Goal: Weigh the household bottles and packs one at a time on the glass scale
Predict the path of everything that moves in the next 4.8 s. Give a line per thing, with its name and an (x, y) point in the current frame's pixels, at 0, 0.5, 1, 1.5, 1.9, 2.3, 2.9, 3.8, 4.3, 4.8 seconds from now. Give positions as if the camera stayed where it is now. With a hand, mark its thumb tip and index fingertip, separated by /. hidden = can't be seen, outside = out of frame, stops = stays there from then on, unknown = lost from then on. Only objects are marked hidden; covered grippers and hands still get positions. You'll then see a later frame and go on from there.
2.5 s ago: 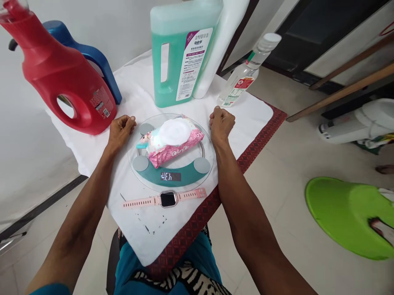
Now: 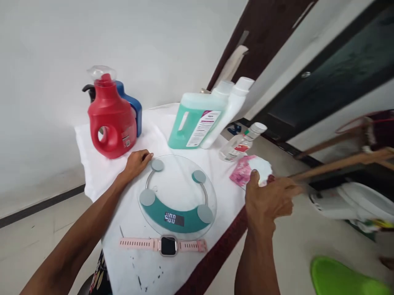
red detergent jug: (111, 120) (110, 119) (105, 114) (155, 126) (180, 149) (181, 148) (186, 142) (195, 154) (239, 117) (235, 128)
left hand: (152, 155)/(148, 161) (106, 124)/(93, 129) (105, 122)/(92, 139) (174, 150)/(140, 162) (194, 165)/(158, 171) (165, 146)/(148, 157) (136, 140)/(133, 157) (196, 166)/(159, 173) (252, 108)/(197, 127) (225, 109)/(206, 127)
right hand: (244, 169)/(257, 172) (230, 159)/(221, 173) (232, 158)/(218, 173) (230, 159)/(217, 171) (231, 158)/(218, 171) (230, 158)/(217, 171) (223, 159)/(214, 172) (277, 192)/(244, 198) (263, 196)/(235, 203) (264, 197)/(236, 203)

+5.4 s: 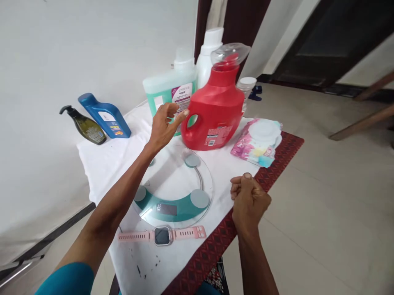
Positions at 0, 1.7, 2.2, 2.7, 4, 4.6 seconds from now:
blue motor oil bottle: (108, 117) (117, 112) (153, 141) (164, 145) (164, 148) (161, 144)
left hand: (188, 108)/(178, 112) (135, 115)/(105, 106) (181, 166)/(145, 125) (169, 159)/(147, 132) (149, 166)/(148, 130) (126, 135)/(134, 140)
right hand: (249, 168)/(232, 183) (237, 144)/(221, 161) (237, 146)/(219, 163) (226, 146)/(214, 163) (230, 145)/(215, 162) (153, 162)/(172, 147)

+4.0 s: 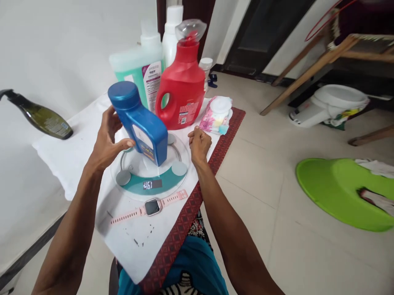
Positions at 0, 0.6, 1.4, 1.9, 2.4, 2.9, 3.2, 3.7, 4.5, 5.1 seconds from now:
blue motor oil bottle: (143, 127) (139, 123) (208, 115) stops
dark green pump bottle: (44, 120) (44, 120) (44, 120) (44, 120) (46, 117) (114, 123) (143, 135) (144, 136) (144, 136) (147, 134)
left hand: (131, 144)/(123, 111) (99, 121)/(108, 129) (101, 128)/(107, 136) (65, 124)/(27, 121) (84, 105)/(65, 97) (136, 136)/(120, 129) (158, 148)/(142, 135) (94, 125)/(110, 132) (97, 142)/(105, 146) (105, 142)/(108, 146)
right hand: (197, 120)/(188, 138) (134, 141)/(150, 125) (204, 120)/(218, 124) (195, 136)/(232, 121) (208, 154)/(207, 167) (205, 155)/(204, 166) (205, 156)/(205, 166) (204, 146)/(196, 161) (146, 156)/(173, 126) (121, 147)/(149, 113)

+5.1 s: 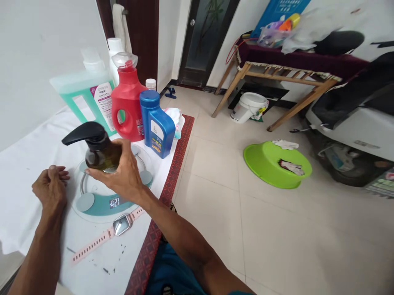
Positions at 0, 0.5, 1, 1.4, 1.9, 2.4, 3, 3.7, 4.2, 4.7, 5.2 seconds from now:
dark green pump bottle: (103, 152) (209, 109) (191, 106) (186, 109) stops
clear jug of green cleaner: (87, 100) (87, 100) (87, 100) (87, 100) (87, 100) (93, 101) (78, 109) (54, 123) (76, 145) (75, 147) (73, 152)
left hand: (60, 167)/(65, 171) (61, 169)/(67, 172) (63, 166)/(69, 170) (63, 166)/(69, 170) (80, 133)/(60, 126) (102, 116)/(92, 117) unknown
right hand: (73, 170)/(102, 131) (191, 111)/(213, 108) (178, 110)/(192, 106) (173, 116)/(189, 110) (176, 123)/(189, 122) (177, 123)/(188, 121) (178, 121)/(189, 120) (181, 124)/(190, 119) (180, 124)/(188, 123) (192, 132)/(198, 131) (141, 183)/(146, 190)

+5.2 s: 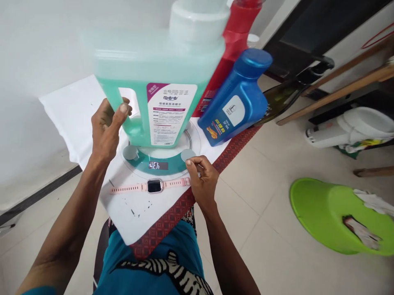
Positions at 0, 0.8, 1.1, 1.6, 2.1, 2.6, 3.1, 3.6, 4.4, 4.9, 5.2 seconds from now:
red detergent jug: (229, 53) (229, 53) (229, 53) (229, 53) (229, 53) (229, 53) (229, 53) (221, 52) (170, 20) (160, 93) (158, 96)
clear jug of green cleaner: (157, 90) (161, 87) (131, 59) (35, 45) (42, 58) (43, 37) stops
left hand: (126, 103)/(129, 109) (113, 92)/(129, 124) (90, 73)/(110, 112) outside/(30, 78) (58, 64)/(38, 70) (86, 88)/(43, 84) unknown
right hand: (188, 158)/(187, 166) (162, 142)/(191, 112) (140, 114)/(163, 87) (65, 70)/(72, 44) (70, 72)/(73, 51) (80, 105)/(73, 90) (162, 93)/(159, 93) (231, 137)/(212, 149) (234, 134)/(216, 146) (234, 136)/(214, 147) (233, 135)/(212, 146)

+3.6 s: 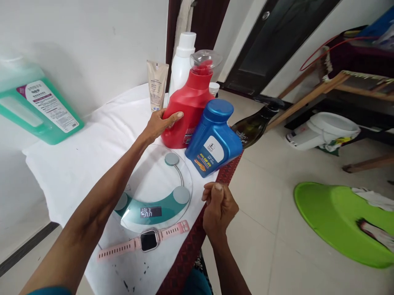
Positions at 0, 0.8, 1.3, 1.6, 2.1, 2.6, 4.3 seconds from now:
red detergent jug: (190, 107) (139, 92) (141, 146) (141, 146) (145, 136) stops
left hand: (189, 111)/(169, 121) (125, 91)/(113, 120) (121, 153)/(106, 173) (98, 144)/(101, 162) (94, 142)/(100, 160) (89, 143)/(99, 163) unknown
right hand: (216, 180)/(201, 189) (219, 174)/(205, 184) (219, 176)/(204, 183) (218, 175)/(202, 183) (199, 169)/(191, 184) (196, 168)/(190, 183) (195, 165)/(190, 180)

